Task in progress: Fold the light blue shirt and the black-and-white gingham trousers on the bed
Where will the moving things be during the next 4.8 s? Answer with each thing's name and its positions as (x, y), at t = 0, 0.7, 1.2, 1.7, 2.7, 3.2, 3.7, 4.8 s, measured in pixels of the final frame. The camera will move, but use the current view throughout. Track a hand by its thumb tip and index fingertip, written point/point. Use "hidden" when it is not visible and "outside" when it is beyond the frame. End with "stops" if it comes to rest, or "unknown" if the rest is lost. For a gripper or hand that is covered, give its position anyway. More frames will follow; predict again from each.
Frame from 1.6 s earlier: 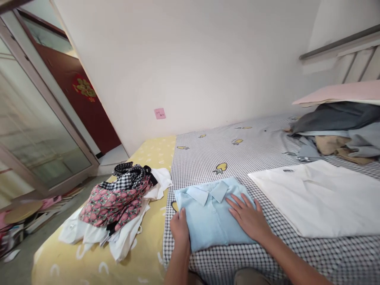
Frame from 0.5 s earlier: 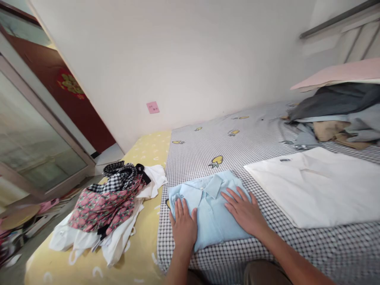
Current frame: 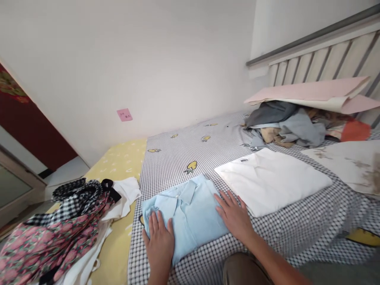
right hand: (216, 206)/(213, 195) (196, 203)/(195, 194) stops

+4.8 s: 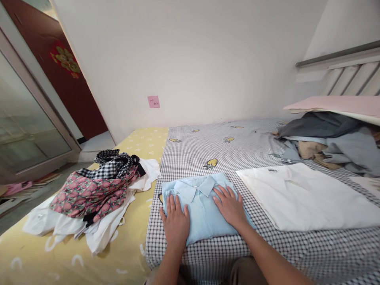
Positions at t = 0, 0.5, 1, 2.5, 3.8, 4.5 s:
left hand: (183, 206)/(177, 197) (183, 206)/(177, 197) (183, 206)/(177, 197) (184, 206)/(178, 197) (181, 206)/(176, 197) (172, 207)/(161, 201)

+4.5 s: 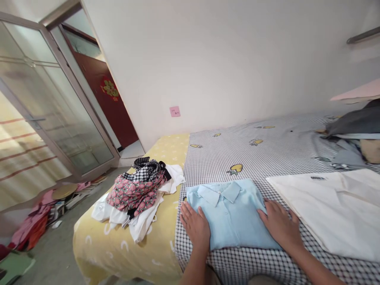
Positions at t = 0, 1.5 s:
left hand: (196, 209)/(186, 202) (196, 205)/(197, 201)
right hand: (261, 209)/(260, 204) (258, 200)/(259, 200)

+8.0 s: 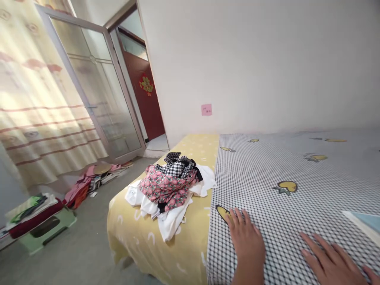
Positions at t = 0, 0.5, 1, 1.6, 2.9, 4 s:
black-and-white gingham trousers: (178, 166) (178, 166) (178, 166) (178, 166) (174, 148) (257, 228)
left hand: (255, 222)/(243, 210) (256, 233)/(245, 216) (250, 244)/(242, 224) (238, 246)/(239, 232) (181, 127)/(176, 125) outside

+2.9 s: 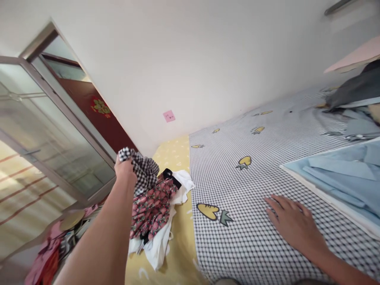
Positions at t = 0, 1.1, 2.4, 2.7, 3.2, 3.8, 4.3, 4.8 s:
black-and-white gingham trousers: (141, 170) (234, 212) (235, 209) (236, 212) (237, 217) (242, 218) stops
left hand: (137, 150)/(133, 149) (249, 273)/(254, 259) unknown
right hand: (271, 209)/(267, 200) (273, 208)/(268, 199) (276, 209)/(270, 202) (276, 209)/(270, 202) (276, 210)/(271, 203) (280, 211)/(272, 201) stops

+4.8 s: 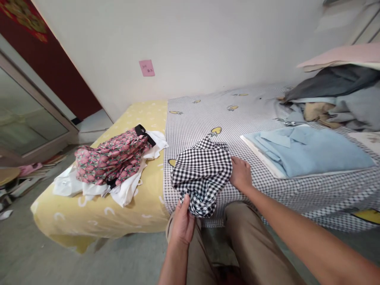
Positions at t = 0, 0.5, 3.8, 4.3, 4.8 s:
black-and-white gingham trousers: (202, 173) (202, 173) (266, 193) (227, 178) (206, 170)
left hand: (187, 194)/(189, 191) (188, 194)/(190, 191) (175, 202)/(178, 220) unknown
right hand: (229, 166)/(225, 161) (229, 167)/(225, 160) (371, 165)/(291, 145) unknown

